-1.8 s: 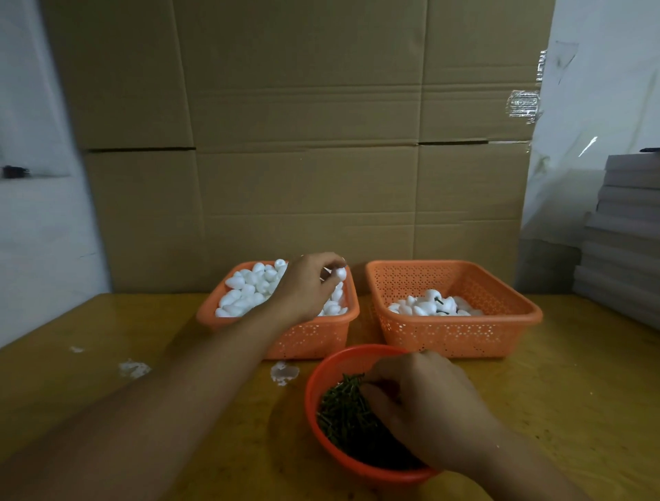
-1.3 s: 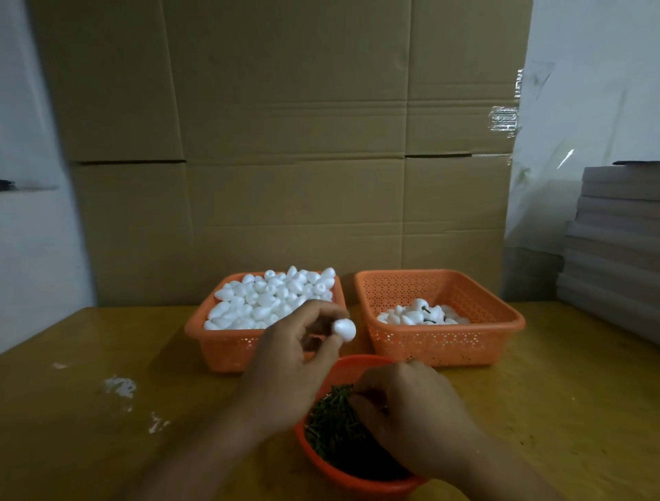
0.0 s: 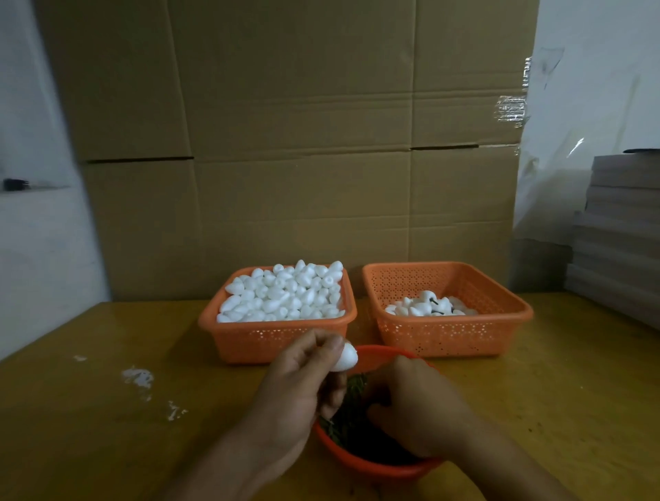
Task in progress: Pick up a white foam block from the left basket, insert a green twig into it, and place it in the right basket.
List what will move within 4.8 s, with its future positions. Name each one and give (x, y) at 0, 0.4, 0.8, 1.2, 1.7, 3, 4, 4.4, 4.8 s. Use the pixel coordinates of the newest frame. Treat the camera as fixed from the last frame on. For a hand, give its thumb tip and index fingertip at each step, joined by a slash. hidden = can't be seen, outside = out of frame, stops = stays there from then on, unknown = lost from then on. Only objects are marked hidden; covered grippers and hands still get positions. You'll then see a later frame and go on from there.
white egg-shaped foam block: (344, 356) (333, 356) (326, 357) (327, 360) (326, 359) (333, 336) (416, 277) (422, 297) (422, 296)
left hand: (348, 340)/(352, 356) (330, 332)/(351, 355) (325, 327)/(330, 361) (326, 327)/(333, 361) (326, 327)/(336, 359) (336, 336)/(345, 332) (356, 362)/(358, 355) (357, 363)/(355, 348) (360, 370)/(359, 359)
right hand: (368, 405)/(363, 401) (360, 366)/(360, 365) (355, 365)/(358, 360) (346, 365)/(347, 361) (341, 365)/(338, 357) (336, 357)/(330, 361) (415, 276)/(421, 299) (415, 294)/(435, 307) (417, 296)/(438, 308)

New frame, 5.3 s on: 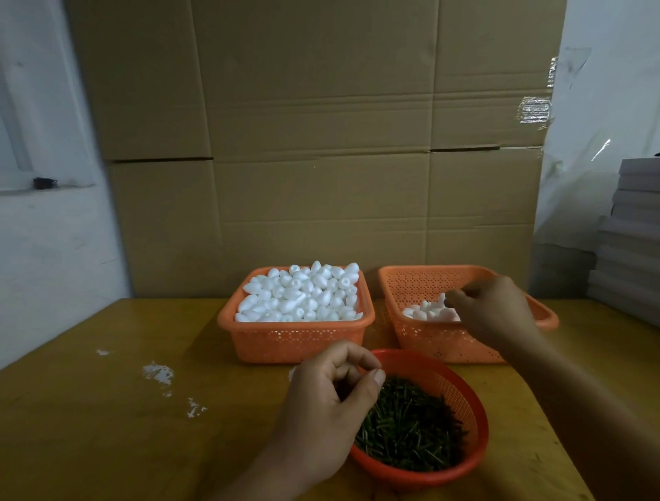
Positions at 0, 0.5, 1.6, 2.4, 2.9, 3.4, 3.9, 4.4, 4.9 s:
white egg-shaped foam block: hidden hidden hidden (328, 284) (351, 327) (373, 369) (366, 360) (354, 360) (353, 363)
left hand: (383, 372)/(384, 374) (356, 342)/(367, 364) (307, 309)/(312, 273) (325, 285)/(328, 280) (349, 336)/(357, 320) (373, 373)/(388, 346) (374, 366)/(378, 359) (351, 343)/(361, 366) (350, 340)/(361, 368)
right hand: (453, 295)/(456, 316) (412, 365)/(393, 347) (402, 366)/(390, 362) (398, 370)/(387, 365) (397, 386)/(379, 374) (380, 425)/(403, 428) (386, 418)/(390, 418) (387, 382)/(388, 384) (393, 369)/(386, 369)

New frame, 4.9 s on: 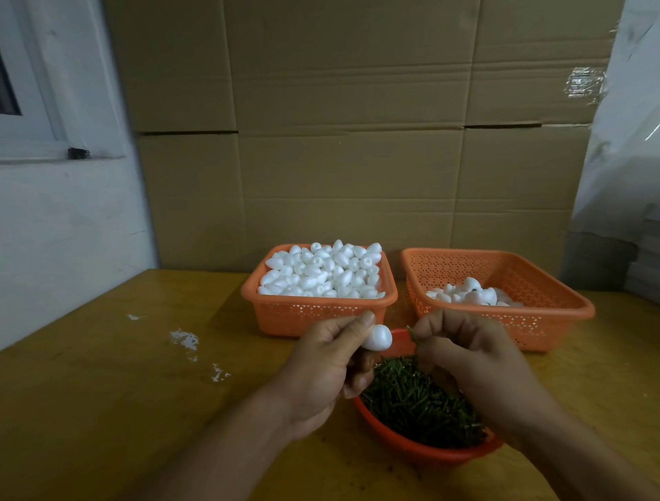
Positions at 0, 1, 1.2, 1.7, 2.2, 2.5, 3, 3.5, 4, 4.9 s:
white egg-shaped foam block: (377, 338) (376, 338) (379, 341) (376, 340) (377, 333) (382, 322) (381, 319) (382, 317) (383, 314) (452, 276)
short green twig: (410, 332) (398, 337) (393, 341) hidden hidden hidden hidden hidden hidden hidden
left hand: (376, 315)/(385, 344) (372, 312)/(387, 345) (374, 313)/(388, 349) (376, 314)/(386, 349) (379, 316)/(384, 330) (389, 331)/(394, 317) (388, 319)/(392, 330) (386, 316)/(392, 334) (387, 314)/(394, 331) (385, 329)/(401, 320)
right hand: (418, 347)/(412, 346) (412, 336)/(404, 348) (406, 340)/(399, 350) (395, 341)/(384, 340) (387, 350)/(384, 349) (388, 342)/(381, 342) (381, 344)/(373, 356) (381, 342)/(373, 354) (386, 340)/(375, 348) (456, 279)/(469, 302)

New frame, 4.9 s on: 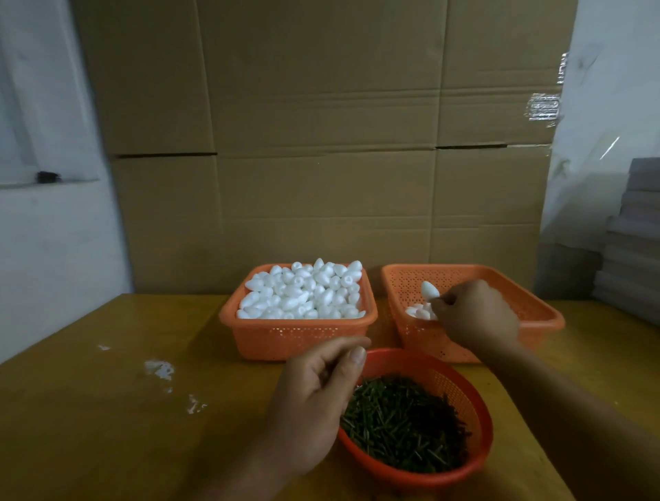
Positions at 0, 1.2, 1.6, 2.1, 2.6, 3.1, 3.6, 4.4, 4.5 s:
left hand: (362, 353)/(378, 343) (359, 353)/(374, 340) (352, 347)/(359, 325) (316, 307)/(316, 294) (311, 306)/(296, 296) (313, 315)/(304, 298) (314, 314)/(312, 292) (336, 307)/(347, 285) (348, 311)/(357, 296)
right hand: (434, 296)/(447, 318) (399, 308)/(409, 330) (388, 380)/(360, 356) (380, 379)/(363, 355) (384, 383)/(366, 358) (383, 384)/(368, 360) (383, 384)/(369, 360) (379, 383)/(368, 371) (379, 382)/(369, 373)

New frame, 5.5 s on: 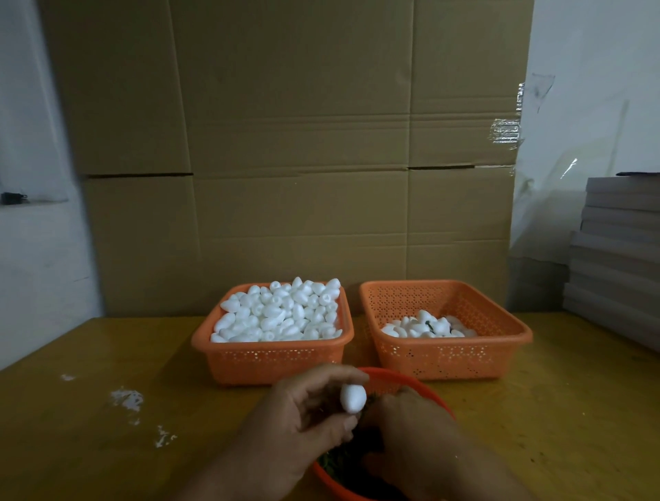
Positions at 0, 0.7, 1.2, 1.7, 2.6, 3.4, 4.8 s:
white egg-shaped foam block: (353, 398) (352, 398) (343, 391) (329, 381) (318, 384) (323, 392) (317, 366)
left hand: (356, 423)/(371, 384) (354, 397)/(366, 366) (348, 386)/(345, 385) (333, 375)/(333, 383) (320, 359)/(331, 388) (332, 371)/(335, 392) (330, 372)/(338, 374)
right hand: (352, 442)/(359, 431) (354, 426)/(353, 427) (361, 409)/(361, 412) (355, 406)/(340, 397) (337, 392)/(328, 383) (336, 402)/(335, 391) (324, 393)/(318, 402)

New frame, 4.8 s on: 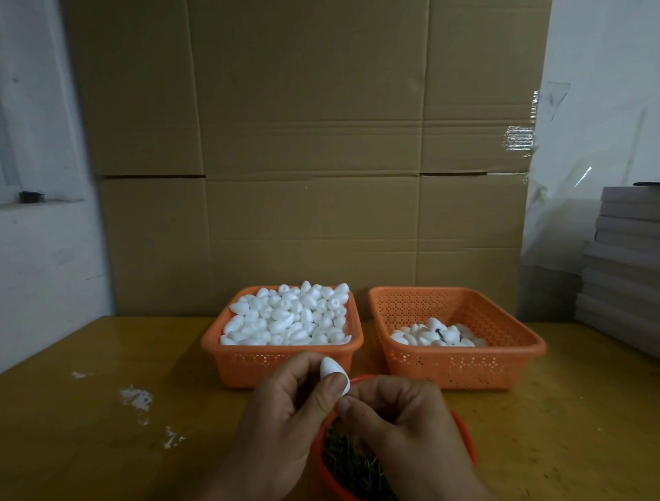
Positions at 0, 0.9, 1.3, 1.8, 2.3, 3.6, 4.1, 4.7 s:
white egg-shaped foam block: (334, 375) (422, 306) (429, 322) (427, 332) stops
white egg-shaped foam block: hidden hidden hidden hidden hidden (330, 307) (342, 338) (353, 387)
left hand: (345, 381)/(351, 382) (357, 402)/(361, 388) (357, 398)/(361, 390) (349, 396)/(348, 409) (312, 326)/(315, 334) (333, 311)/(330, 309) (345, 343)/(352, 327) (363, 402)/(373, 370)
right hand: (336, 401)/(331, 410) (430, 319)/(428, 329) (439, 327)/(450, 337) (446, 326)/(451, 348) (373, 379)/(363, 364) (363, 394)/(361, 377) (362, 397)/(360, 376) (368, 425)/(369, 419)

